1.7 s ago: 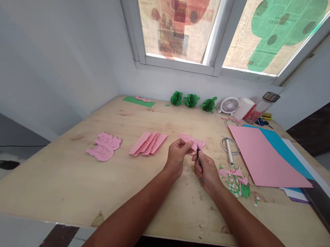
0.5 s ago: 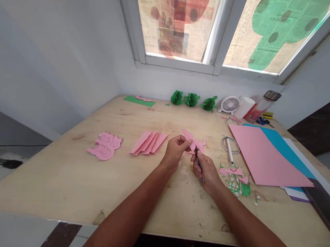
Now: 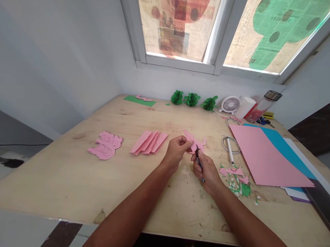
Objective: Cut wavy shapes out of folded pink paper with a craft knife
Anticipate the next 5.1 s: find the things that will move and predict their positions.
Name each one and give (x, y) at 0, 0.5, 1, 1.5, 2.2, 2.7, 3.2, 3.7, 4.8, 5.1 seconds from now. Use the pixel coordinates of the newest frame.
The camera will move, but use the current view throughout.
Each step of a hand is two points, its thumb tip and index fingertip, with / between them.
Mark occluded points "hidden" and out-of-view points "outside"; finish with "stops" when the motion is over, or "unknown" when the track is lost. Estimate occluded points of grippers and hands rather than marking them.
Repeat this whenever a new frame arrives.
small pink paper cutout: (193, 143) (193, 143) (194, 142) (196, 140) (197, 140) (197, 140) (197, 140) (197, 140) stops
left hand: (195, 141)/(189, 148) (195, 140)/(188, 148) (194, 140)/(189, 148) (197, 142)/(194, 148) stops

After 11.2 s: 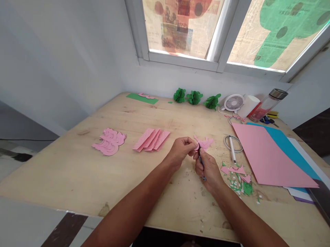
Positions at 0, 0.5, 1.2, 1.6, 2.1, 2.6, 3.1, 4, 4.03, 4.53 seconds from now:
small dark craft snips: (201, 158) (201, 159) (221, 151) (220, 144) (214, 146) (212, 147) (211, 147) (218, 146) stops
left hand: (198, 147)/(196, 150) (198, 147)/(196, 150) (193, 146)/(195, 143) (201, 157)/(205, 156) (200, 158)/(204, 159) (198, 158)/(203, 159) (199, 150)/(199, 147) (198, 144)/(195, 142) (197, 144)/(195, 142) (201, 148)/(199, 146)
right hand: (201, 149)/(196, 159) (201, 149)/(196, 159) (223, 140)/(214, 146) (215, 142)/(214, 148) (211, 147)/(210, 151) (207, 149)/(206, 151) (208, 151)/(205, 149) (212, 145)/(211, 145) (213, 144)/(210, 145) (211, 144)/(206, 144)

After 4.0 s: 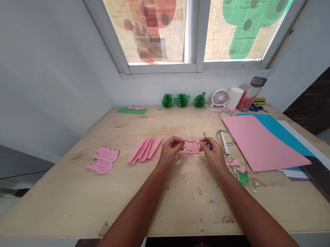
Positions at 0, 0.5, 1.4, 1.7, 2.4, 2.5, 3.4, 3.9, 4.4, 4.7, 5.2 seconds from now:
small pink paper cutout: (192, 147) (193, 147) (192, 147) (194, 146) (188, 149) (189, 150) (194, 147) (193, 147) (190, 143) (187, 142) (187, 141)
small dark craft snips: (207, 143) (205, 142) (204, 142) (207, 142) (205, 144) (204, 144) (210, 143) (210, 143) (205, 148) (200, 152) (195, 156)
left hand: (186, 145)/(184, 143) (190, 148)/(188, 147) (189, 145)/(189, 145) (191, 147)/(191, 143) (188, 147)/(186, 147) (189, 147)/(187, 148) (193, 148)/(192, 152) (193, 149)/(191, 154) (185, 143)/(184, 146) (183, 141)/(182, 144) (185, 143)/(183, 147)
right hand: (201, 142)/(200, 143) (199, 142)/(195, 143) (198, 143)/(194, 143) (200, 142)/(197, 141) (198, 142)/(195, 143) (198, 143)/(195, 144) (201, 142)/(203, 143) (201, 142)/(203, 143) (201, 141)/(197, 144) (197, 142)/(192, 149) (191, 147)/(188, 157)

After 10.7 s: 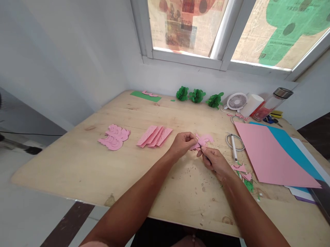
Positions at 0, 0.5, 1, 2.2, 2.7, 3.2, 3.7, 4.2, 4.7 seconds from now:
small dark craft snips: (206, 156) (205, 157) (205, 157) (206, 157) (206, 157) (206, 157) (206, 156) (212, 146) (215, 145)
left hand: (200, 141)/(197, 144) (200, 142)/(197, 144) (199, 142)/(196, 145) (200, 142)/(197, 144) (199, 142)/(197, 145) (200, 142)/(197, 145) (198, 140)/(195, 143) (205, 144)/(202, 147) (207, 148)/(203, 150)
right hand: (202, 147)/(199, 157) (201, 148)/(199, 158) (201, 148)/(199, 158) (202, 148)/(198, 158) (202, 149)/(198, 158) (201, 149)/(198, 158) (202, 148)/(198, 157) (204, 146)/(204, 150) (207, 145)/(209, 150)

